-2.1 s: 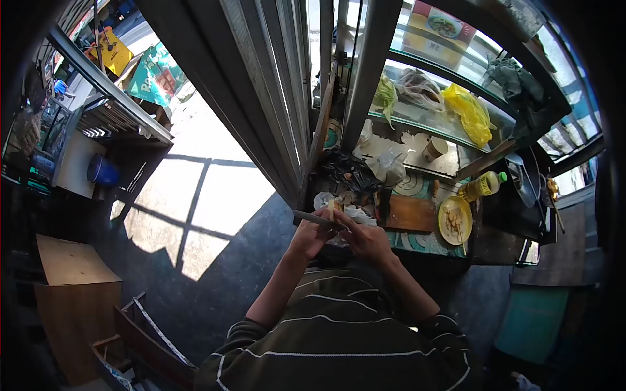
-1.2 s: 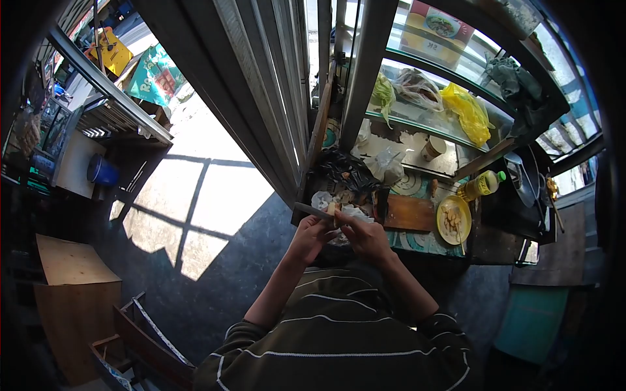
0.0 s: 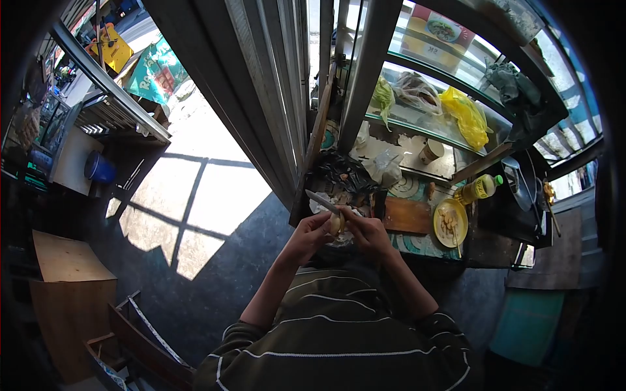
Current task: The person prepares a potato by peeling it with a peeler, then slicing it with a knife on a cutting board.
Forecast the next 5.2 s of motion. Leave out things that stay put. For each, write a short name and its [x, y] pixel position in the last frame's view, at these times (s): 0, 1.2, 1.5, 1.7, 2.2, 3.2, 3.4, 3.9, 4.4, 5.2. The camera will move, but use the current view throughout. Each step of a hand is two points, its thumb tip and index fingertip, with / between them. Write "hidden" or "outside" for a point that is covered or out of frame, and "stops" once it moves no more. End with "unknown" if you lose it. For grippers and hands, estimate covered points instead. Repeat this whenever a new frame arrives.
small kitchen knife: [329, 206] [323, 204] [324, 199] [327, 195] [326, 209] [321, 218] [321, 217] [324, 211] [322, 212] [327, 214]
small potato: [336, 222] [331, 210] [330, 212] [331, 213] [331, 214] [330, 210] [330, 208] [332, 206] [332, 207] [333, 215]
left hand: [330, 220]/[340, 218] [326, 210]/[333, 209] [329, 213]/[335, 210] [330, 215]/[333, 208] [320, 215]/[329, 212] [320, 209]/[330, 204] [321, 208]/[331, 203] [323, 208]/[331, 205] [327, 213]/[333, 203] [330, 219]/[335, 206]

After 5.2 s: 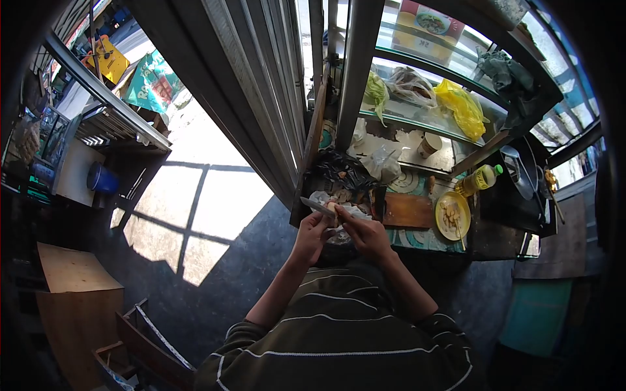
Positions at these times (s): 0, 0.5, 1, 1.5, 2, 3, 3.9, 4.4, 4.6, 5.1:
small kitchen knife: [326, 211] [325, 205] [322, 208] [329, 205] [331, 197] [338, 193] [316, 221] [320, 220] [320, 217] [322, 214]
left hand: [329, 216]/[333, 203] [326, 212]/[332, 202] [328, 213]/[335, 211] [328, 212]/[336, 205] [326, 210]/[334, 205] [319, 210]/[329, 204] [316, 209]/[327, 205] [318, 212]/[330, 209] [318, 212]/[329, 208] [323, 216]/[330, 204]
right hand: [345, 229]/[339, 206] [345, 223]/[338, 201] [342, 223]/[338, 198] [347, 219]/[340, 201] [350, 216]/[342, 200] [351, 213]/[346, 196] [339, 235]/[332, 211] [344, 233]/[337, 212] stops

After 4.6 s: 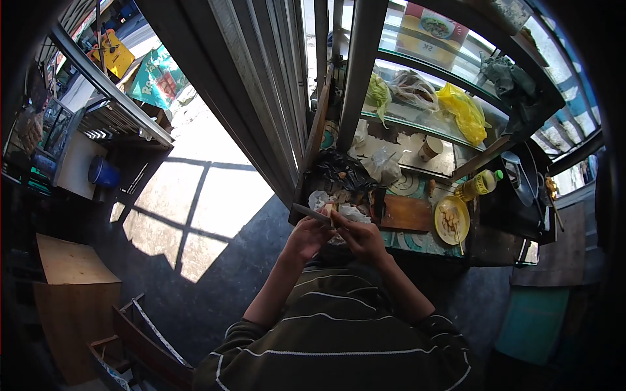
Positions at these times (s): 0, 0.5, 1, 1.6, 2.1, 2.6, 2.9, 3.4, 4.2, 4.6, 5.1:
small kitchen knife: [319, 216] [321, 213] [322, 205] [317, 209] [316, 212] [317, 208] [324, 197] [331, 196] [317, 221] stops
right hand: [340, 233]/[334, 210] [341, 228]/[335, 205] [342, 224]/[335, 200] [336, 225]/[332, 200] [337, 225]/[331, 204] [338, 222]/[333, 202] [341, 217]/[338, 197] [346, 215]/[342, 200] [340, 234]/[331, 211] [339, 235]/[332, 213] [343, 234]/[337, 207]

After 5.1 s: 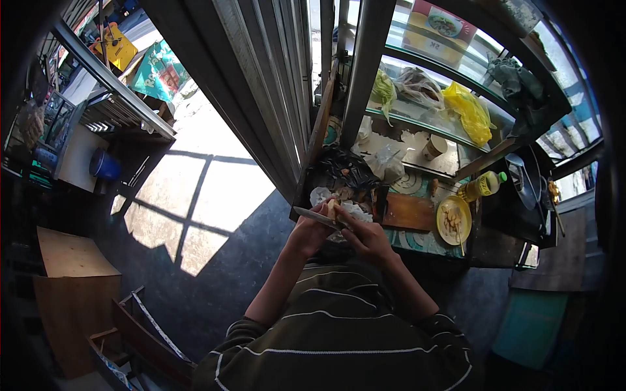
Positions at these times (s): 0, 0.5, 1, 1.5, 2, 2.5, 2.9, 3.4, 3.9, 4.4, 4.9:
small kitchen knife: [321, 218] [322, 216] [326, 204] [319, 211] [323, 203] [325, 202] [323, 206] [341, 202] [328, 198] [318, 204] [318, 215]
right hand: [345, 232]/[340, 205] [344, 234]/[337, 208] [345, 226]/[338, 204] [341, 227]/[337, 200] [342, 225]/[338, 201] [346, 223]/[338, 200] [343, 222]/[336, 205] [353, 206]/[346, 190] [346, 216]/[343, 195] [339, 223]/[333, 197] [341, 228]/[337, 201]

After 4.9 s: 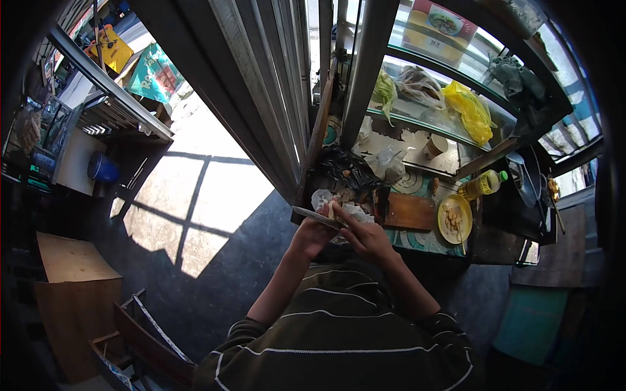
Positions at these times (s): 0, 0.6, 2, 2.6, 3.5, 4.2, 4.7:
small kitchen knife: [321, 219] [322, 210] [325, 201] [330, 198] [434, 240] [423, 230] [418, 220]
small potato: [332, 210] [331, 209] [332, 219] [312, 212] [418, 217] stops
left hand: [320, 207]/[333, 203] [322, 211]/[331, 200] [325, 213]/[335, 208] [308, 209]/[317, 203] [424, 220]/[419, 213] [415, 218]/[416, 211] [416, 218]/[417, 210]
right hand: [344, 232]/[340, 204] [344, 226]/[337, 202] [346, 223]/[338, 199] [345, 223]/[344, 200] [434, 245]/[431, 251] [427, 234]/[421, 242] [423, 230]/[418, 241]

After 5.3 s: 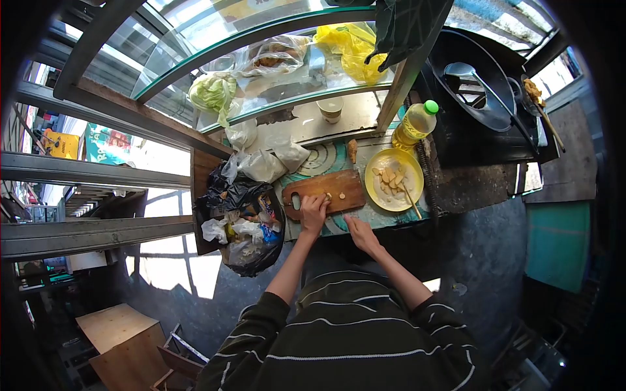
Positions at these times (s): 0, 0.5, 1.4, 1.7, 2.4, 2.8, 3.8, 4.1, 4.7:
small kitchen knife: [341, 211] [334, 201] [332, 201] [340, 209] [338, 213] [334, 205] [336, 212] [334, 207] [336, 214]

